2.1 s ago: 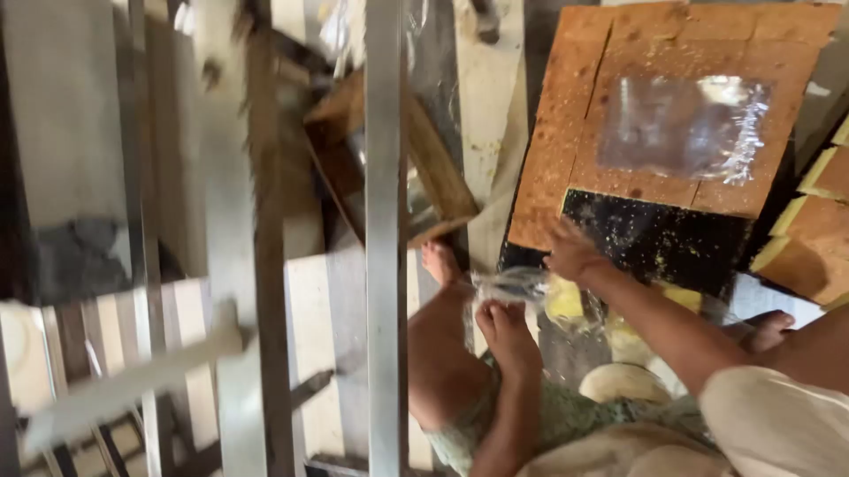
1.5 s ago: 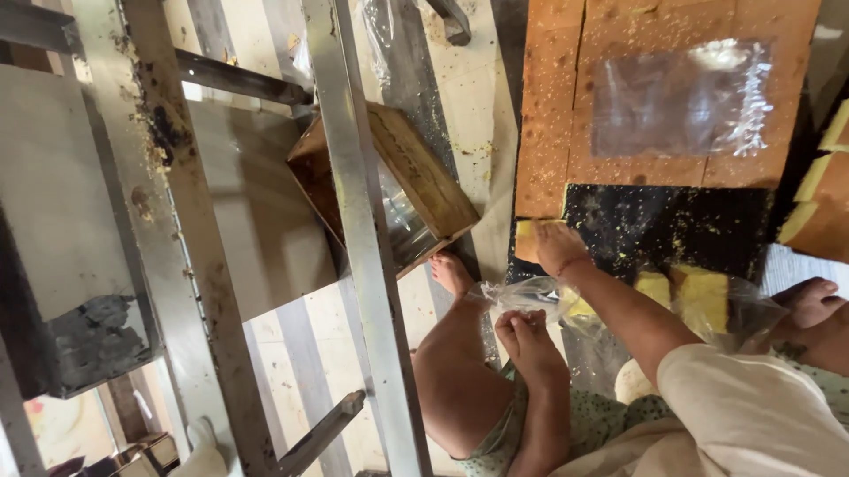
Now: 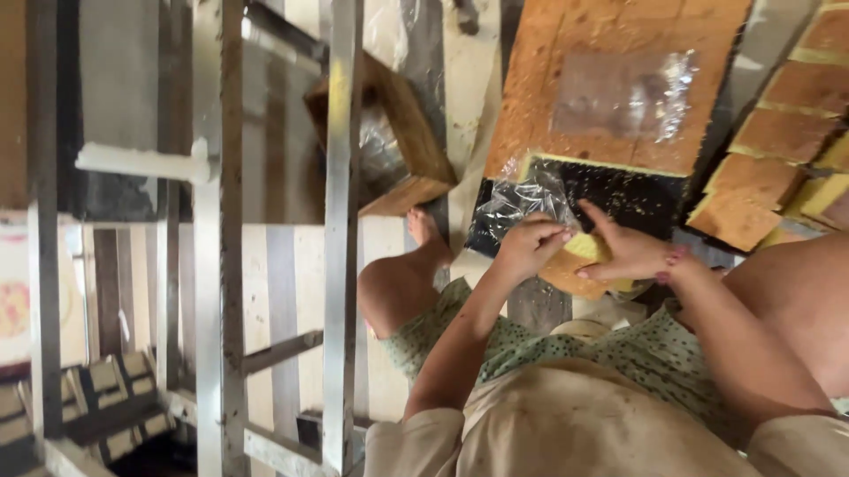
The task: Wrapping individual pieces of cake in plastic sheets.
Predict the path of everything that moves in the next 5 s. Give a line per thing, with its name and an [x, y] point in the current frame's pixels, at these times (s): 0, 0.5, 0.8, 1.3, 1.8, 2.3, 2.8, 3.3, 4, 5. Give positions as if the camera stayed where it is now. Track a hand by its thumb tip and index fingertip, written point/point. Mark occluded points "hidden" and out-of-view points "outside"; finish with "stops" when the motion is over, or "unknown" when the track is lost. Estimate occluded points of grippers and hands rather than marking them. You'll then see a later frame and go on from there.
square sponge cake piece: [580, 266] [593, 223] [621, 202] [636, 198] [641, 197] [648, 197] [632, 214] [592, 210] stops
clear plastic wrapper: [527, 201] [568, 174] [589, 168] [615, 177] [632, 191] [638, 219] [630, 219] [593, 210] stops
clear plastic wrapper: hidden hidden hidden hidden hidden hidden hidden hidden [601, 124] [544, 231]
left hand: [568, 237]/[567, 231] [561, 231]/[562, 213] [598, 248]/[603, 238] [601, 252]/[597, 251] [617, 272]/[616, 262] [612, 291]/[613, 284] [536, 262]/[533, 255] [554, 273]/[554, 268] [551, 270]/[551, 264] [500, 272]/[500, 255]
right hand: [581, 276]/[590, 202] [599, 239]/[614, 194] [634, 212]/[656, 174] [656, 201]/[661, 192] [654, 208]/[637, 205] [703, 195]/[657, 184] [638, 197]/[666, 202] [611, 180]/[615, 174] [613, 174]/[632, 143] [591, 222]/[587, 213]

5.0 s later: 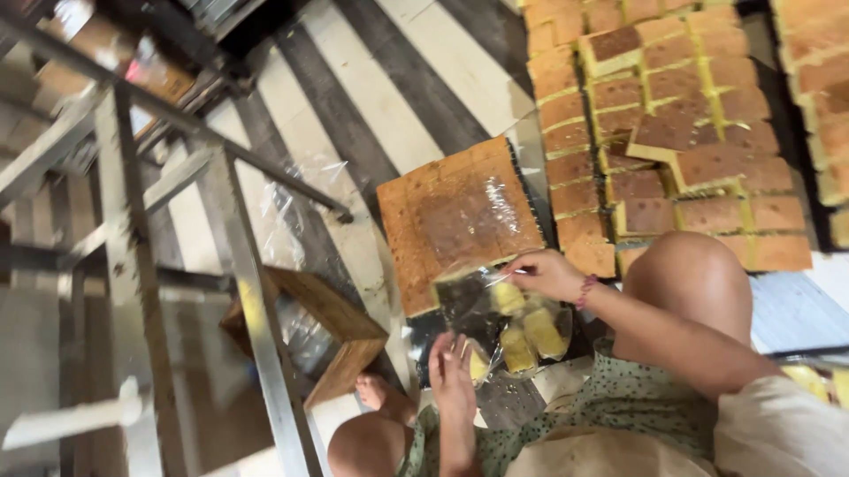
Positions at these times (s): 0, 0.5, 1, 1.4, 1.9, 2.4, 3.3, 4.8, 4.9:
clear plastic wrapper: [475, 302] [473, 278] [455, 304] [456, 296] [451, 298] [450, 277] [437, 307] [383, 286] [384, 283]
left hand: [448, 353]/[442, 336] [442, 315]/[444, 314] [472, 312]/[472, 309] [483, 299]/[479, 311] [489, 316]/[485, 311] [452, 307]/[454, 312] [420, 302]/[438, 310] [357, 303]/[367, 299] [357, 300]/[367, 298]
right hand: [511, 283]/[505, 276] [514, 254]/[513, 245] [484, 312]/[480, 300] [489, 321]/[487, 307] [490, 325]/[492, 313] [506, 292]/[515, 287] [508, 284]/[499, 281] [449, 258]/[440, 234] [450, 264]/[440, 240]

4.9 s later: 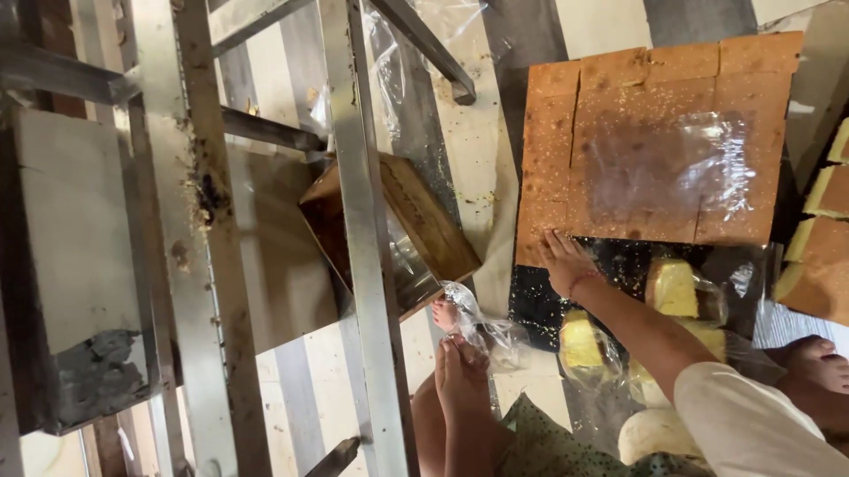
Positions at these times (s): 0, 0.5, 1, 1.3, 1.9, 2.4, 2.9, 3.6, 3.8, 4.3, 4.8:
square sponge cake piece: [540, 248] [538, 272] [553, 276] [587, 343] [585, 426] [569, 390] [593, 363] [593, 337] [617, 337] [596, 317] [643, 316]
clear plastic wrapper: [482, 326] [488, 320] [485, 325] [483, 321] [540, 321] [530, 329] [584, 337] [585, 329] [614, 334] [599, 327] [646, 311]
left hand: [447, 342]/[459, 343] [455, 335]/[467, 336] [464, 341]/[475, 338] [491, 336]/[502, 326] [559, 352]/[573, 342] [540, 380]/[529, 364] [571, 391]/[565, 377] [555, 363]/[559, 358] [573, 371]/[573, 364] [592, 400]/[595, 392] [539, 376]/[535, 352]
right hand: [551, 276]/[542, 243] [550, 276]/[537, 261] [559, 294]/[573, 252] [596, 358]/[596, 310] [593, 425]/[595, 326] [568, 387]/[573, 332] [610, 362]/[618, 316] [586, 346]/[579, 331] [608, 344]/[601, 334] [596, 303]/[597, 286] [705, 304]/[657, 275]

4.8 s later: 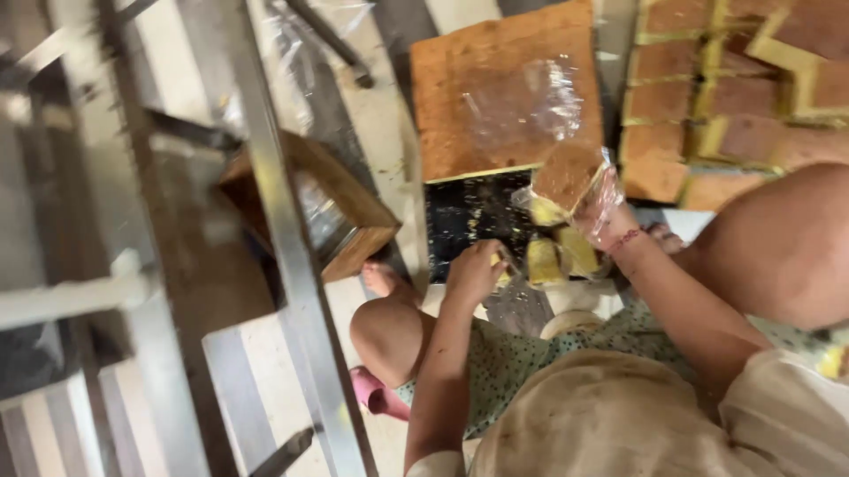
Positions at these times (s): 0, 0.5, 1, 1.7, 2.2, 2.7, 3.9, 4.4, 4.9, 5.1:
square sponge cake piece: [569, 178] outside outside [686, 403] [682, 392] [685, 388] [673, 390] hidden hidden hidden
clear plastic wrapper: [574, 186] outside outside [687, 406] [683, 395] [686, 391] [675, 391] hidden hidden hidden
wrapped yellow cake piece: [500, 270] [500, 270] [500, 270] [500, 270] [500, 270] [500, 270] [500, 270] [500, 270] [524, 227] [529, 225]
wrapped yellow cake piece: [577, 249] [577, 249] [577, 249] [577, 249] [577, 249] [577, 249] [577, 249] [577, 249] [588, 192] [596, 188]
left hand: [507, 263]/[500, 247] [558, 251]/[559, 230] [525, 276]/[524, 268] [531, 318]/[515, 298] [623, 408]/[588, 351] [549, 317]/[536, 285] [522, 263]/[523, 242] [519, 241]/[495, 222] [539, 243]/[517, 241] [529, 243]/[514, 240]
right hand: [612, 162]/[576, 156] outside outside [660, 384]/[654, 381] [680, 380]/[654, 390] [687, 382]/[658, 379] [655, 398]/[680, 384] [696, 247]/[695, 231] [558, 220]/[568, 211] [566, 218]/[572, 211]

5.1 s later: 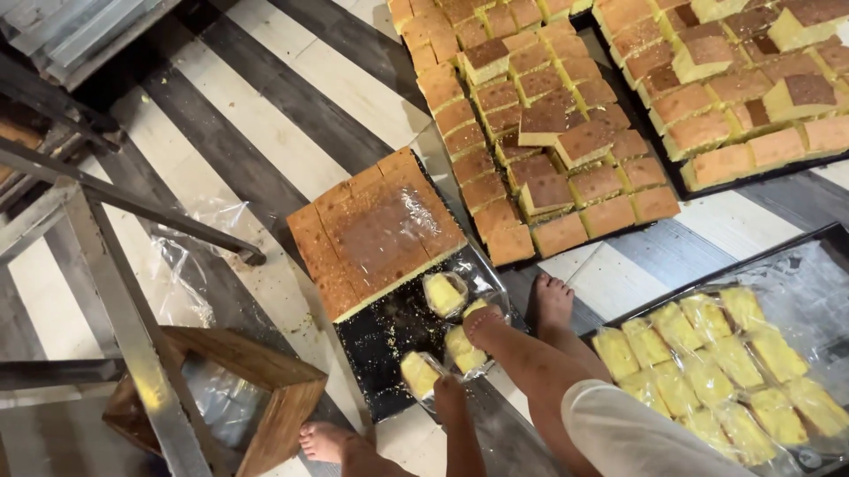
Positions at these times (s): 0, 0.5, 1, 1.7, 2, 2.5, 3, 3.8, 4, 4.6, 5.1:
wrapped yellow cake piece: [421, 374] [421, 382] hidden hidden hidden hidden hidden [474, 448] [469, 436] [466, 419] [474, 423]
wrapped yellow cake piece: [464, 350] [451, 374] [452, 388] [449, 392] [448, 400] [448, 402] [486, 407] [616, 359] [790, 371] [791, 447] [761, 444]
wrapped yellow cake piece: [479, 313] [490, 326] outside [777, 476] [738, 470] outside outside stops
left hand: [432, 390]/[422, 392] [423, 384]/[421, 380] [421, 385]/[419, 383] [427, 397]/[428, 392] [429, 403]/[429, 397] [436, 403]/[436, 398] [456, 410]/[457, 419] [464, 440]/[455, 457] [463, 426]/[455, 441] [466, 417]/[457, 433] [473, 425]/[467, 438]
right hand: [472, 348]/[476, 339] [501, 310]/[504, 310] outside outside [719, 467]/[715, 473] [696, 460]/outside outside/[539, 469] [758, 438]/[756, 416] outside [831, 474]/[820, 468] [760, 467]/[762, 466]

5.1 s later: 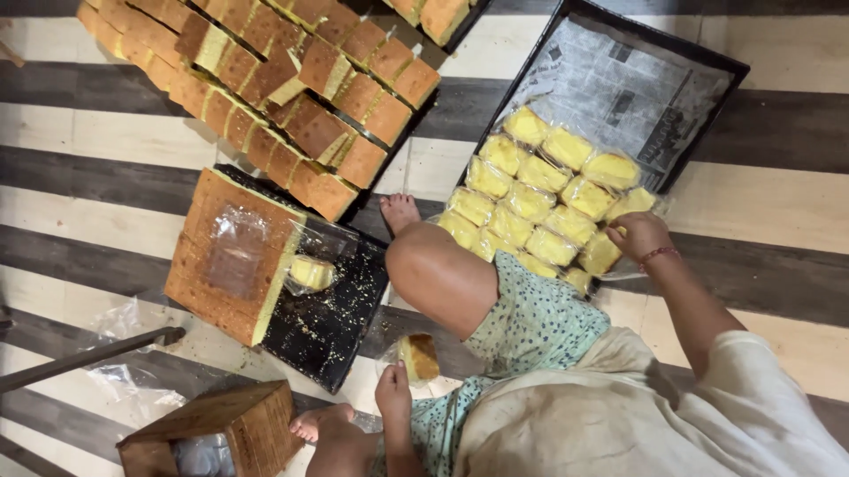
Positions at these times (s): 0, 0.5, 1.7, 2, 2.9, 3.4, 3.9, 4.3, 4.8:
square sponge cake piece: [312, 273] [312, 273] [312, 273] [312, 273] [312, 273] [312, 273] [370, 310] [402, 318] [445, 344]
clear plastic wrapper: [312, 276] [312, 276] [312, 276] [312, 276] [312, 276] [312, 276] [355, 316] [376, 327] [420, 360]
wrapped yellow cake piece: [418, 356] [378, 337] [671, 137] [713, 127] [487, 172] stops
left hand: [400, 362]/[405, 374] [366, 378]/[372, 378] [425, 362]/[421, 356] [422, 370]/[418, 365] [429, 375]/[424, 368] [412, 369]/[406, 367] [378, 335]/[376, 328] [367, 339]/[368, 331] [417, 393]/[415, 389]
right hand: [607, 232]/[611, 229] [416, 396]/[382, 359] [691, 131]/[675, 132] [739, 130]/[729, 128] [711, 172]/[736, 157] [525, 162]/[521, 164] [515, 202]/[516, 186] [476, 198]/[472, 186] [439, 392]/[420, 368]

